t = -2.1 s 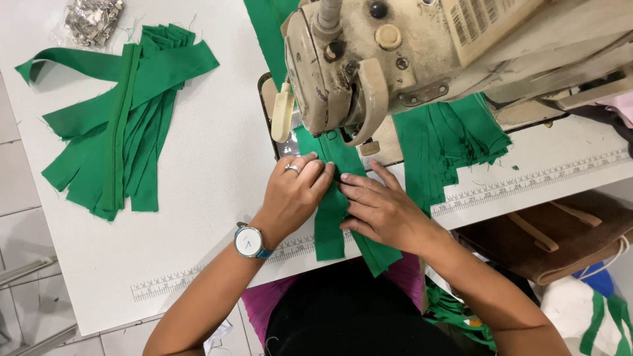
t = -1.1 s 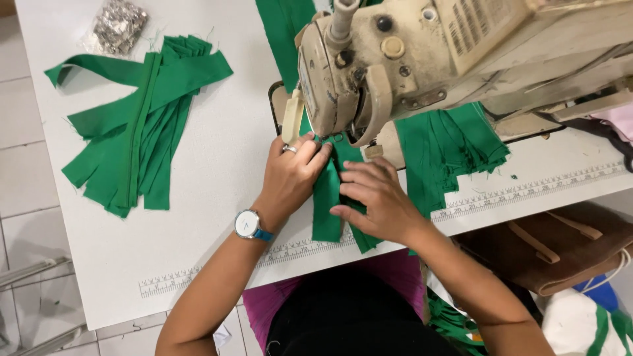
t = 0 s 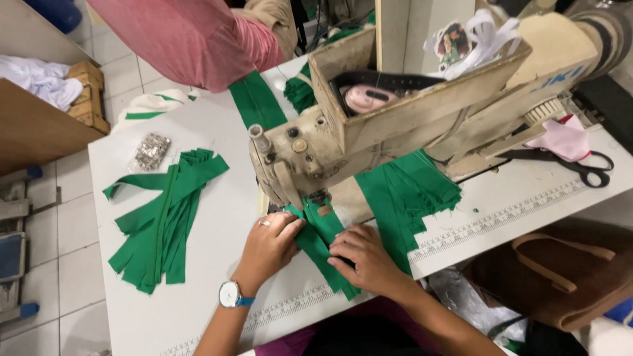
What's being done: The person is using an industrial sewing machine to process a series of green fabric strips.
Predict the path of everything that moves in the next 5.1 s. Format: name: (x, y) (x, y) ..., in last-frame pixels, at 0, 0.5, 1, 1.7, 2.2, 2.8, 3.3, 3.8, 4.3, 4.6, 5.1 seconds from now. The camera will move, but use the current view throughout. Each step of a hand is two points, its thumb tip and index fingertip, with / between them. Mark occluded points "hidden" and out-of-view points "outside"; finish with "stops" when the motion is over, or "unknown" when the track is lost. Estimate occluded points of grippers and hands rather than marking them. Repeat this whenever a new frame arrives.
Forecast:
green zipper with fabric panel: (326, 229) (329, 231) (328, 222) (326, 224) (328, 231) (312, 226) (318, 224) (315, 218) (313, 216) (314, 222) (311, 216)
green fabric strip: (313, 244) (320, 248) (316, 244) (316, 245) (318, 246) (295, 226) (306, 235) (304, 233) (304, 231) (299, 228) (294, 219)
left hand: (300, 236)/(301, 222) (311, 240)/(319, 228) (309, 234)/(312, 233) (304, 235)/(311, 233) (312, 228)/(311, 226) (299, 235)/(306, 228) (312, 239)/(313, 234) (307, 230)/(309, 223) (298, 224)/(303, 218) (301, 231)/(306, 225) (315, 241)/(317, 237)
right hand: (328, 261)/(331, 257) (327, 254)/(332, 257) (322, 254)/(330, 258) (323, 252)/(327, 259) (324, 256)/(331, 260) (324, 265)/(317, 247) (323, 269)/(323, 256) (318, 257)/(321, 246) (318, 248)/(327, 246) (318, 257)/(316, 268) (321, 267)/(324, 258)

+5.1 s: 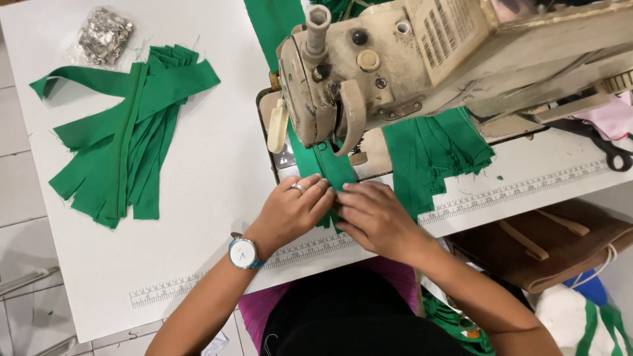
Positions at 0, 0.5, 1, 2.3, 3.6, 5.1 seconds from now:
green zipper with fabric panel: (330, 163) (324, 158) (318, 152) (315, 155) (278, 72) (273, 63)
green fabric strip: (309, 163) (304, 155) (298, 142) (299, 151) (274, 74) (267, 55)
left hand: (333, 194)/(336, 189) (326, 184)/(325, 181) (321, 169)/(318, 167) (325, 193)/(323, 191) (308, 174)/(307, 156) unknown
right hand: (334, 223)/(339, 213) (333, 215)/(334, 205) (324, 202)/(327, 188) (331, 206)/(330, 195) (328, 173)/(313, 152) (335, 163)/(340, 137)

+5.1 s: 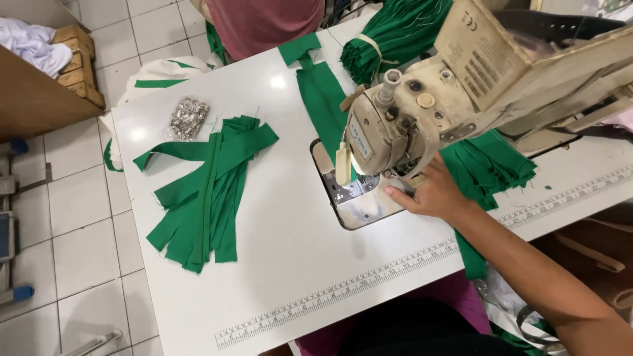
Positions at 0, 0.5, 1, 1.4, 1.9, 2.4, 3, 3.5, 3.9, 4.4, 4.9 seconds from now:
green zipper with fabric panel: hidden hidden outside (344, 274) (392, 256) (387, 246) (401, 249) stops
green zipper with fabric panel: hidden hidden outside outside (348, 328) (348, 328) (334, 333) (362, 319) (360, 339) (249, 272) (254, 268)
right hand: (388, 190)/(389, 168) (392, 190)/(393, 170) (401, 206)/(396, 193) (388, 261)/(374, 233) (386, 189)/(402, 174) (379, 199)/(373, 180) (533, 175)/(535, 159) (552, 162)/(545, 144) (601, 145)/(591, 132) (511, 182)/(507, 169) (486, 169)/(480, 165)

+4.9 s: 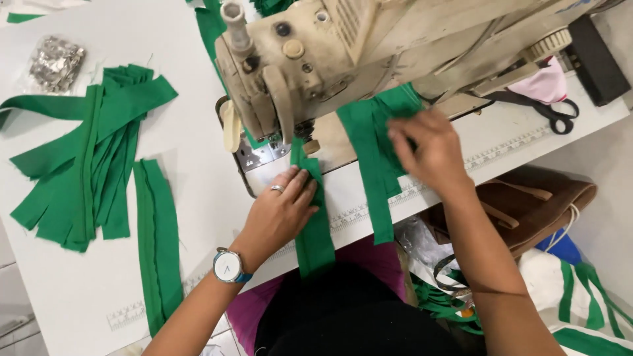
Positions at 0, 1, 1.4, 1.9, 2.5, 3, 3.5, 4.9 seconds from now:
green zipper with fabric panel: (313, 218) (313, 202) (313, 202) (313, 202) (313, 202) (315, 206) (325, 221) (314, 211)
green fabric strip: (376, 178) (313, 245) (302, 248) (273, 250) (292, 222) (300, 223) (303, 234) (285, 221)
left hand: (321, 206)/(319, 181) (296, 242)/(297, 230) (281, 252)/(289, 240) (256, 248)/(260, 243) (279, 201)/(273, 187) (283, 180)/(280, 175) (293, 196)/(282, 181) (275, 177)/(270, 155)
right hand: (391, 132)/(386, 128) (325, 234)/(318, 231) (310, 241)/(306, 230) (287, 248)/(282, 244) (306, 236)/(303, 210) (303, 222)/(297, 214) (293, 194)/(285, 174) (287, 176)/(294, 136)

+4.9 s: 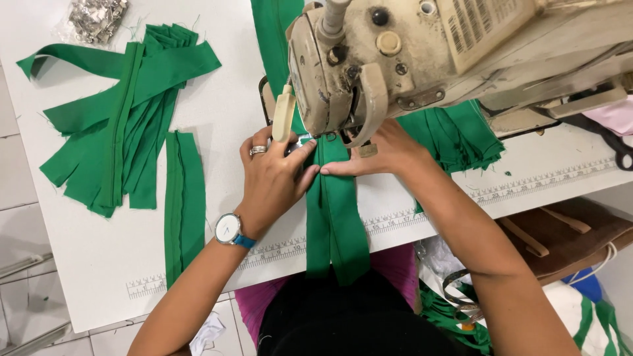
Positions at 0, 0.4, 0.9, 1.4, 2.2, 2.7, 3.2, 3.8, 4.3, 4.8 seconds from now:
green zipper with fabric panel: (344, 208) (345, 209) (348, 208) (350, 208) (353, 205) (350, 205) (348, 193) (348, 194) (350, 193) (350, 182)
green fabric strip: (318, 216) (317, 216) (320, 216) (321, 217) (322, 214) (322, 215) (324, 213) (316, 205) (320, 207) (316, 189)
left hand: (313, 167)/(312, 144) (315, 164)/(309, 142) (317, 165)/(308, 143) (318, 164)/(307, 144) (321, 165)/(311, 140) (319, 163)/(310, 139) (321, 161)/(311, 137) (319, 169)/(324, 163) (330, 179)/(328, 174) (320, 164)/(325, 159)
right hand: (328, 170)/(339, 128) (313, 166)/(338, 127) (311, 162)/(340, 132) (315, 162)/(353, 148) (552, 104)/(556, 104) (540, 117)/(536, 110) (350, 213)/(335, 204) (325, 202)/(322, 194) (334, 222)/(339, 209) (333, 209)/(339, 198)

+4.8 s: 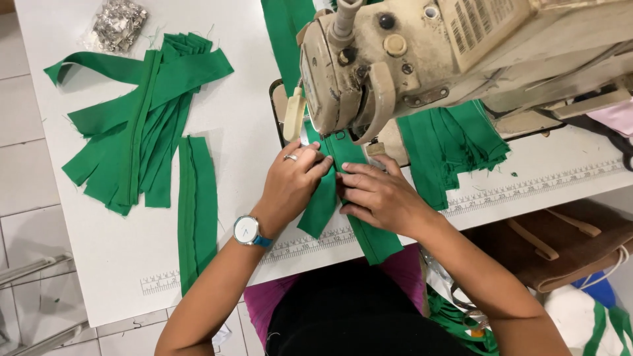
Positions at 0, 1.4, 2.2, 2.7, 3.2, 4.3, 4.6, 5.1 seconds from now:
green zipper with fabric panel: (356, 183) (353, 174) (352, 165) (345, 153) (342, 149) (351, 158) (348, 152) (341, 143)
green fabric strip: (322, 188) (335, 191) (329, 177) (324, 164) (325, 158) (325, 153) (322, 149) (315, 134)
left hand: (327, 164)/(331, 159) (334, 171)/(338, 167) (338, 180)/(338, 174) (333, 165)/(335, 160) (324, 151)/(325, 148) (343, 183)/(341, 179) (339, 181)/(337, 178) (334, 163)/(329, 160)
right hand: (339, 208)/(345, 197) (347, 193)/(340, 192) (343, 217)/(352, 205) (340, 200)/(349, 191) (335, 187)/(340, 175) (349, 224)/(353, 209) (345, 222)/(348, 206) (339, 203)/(341, 188)

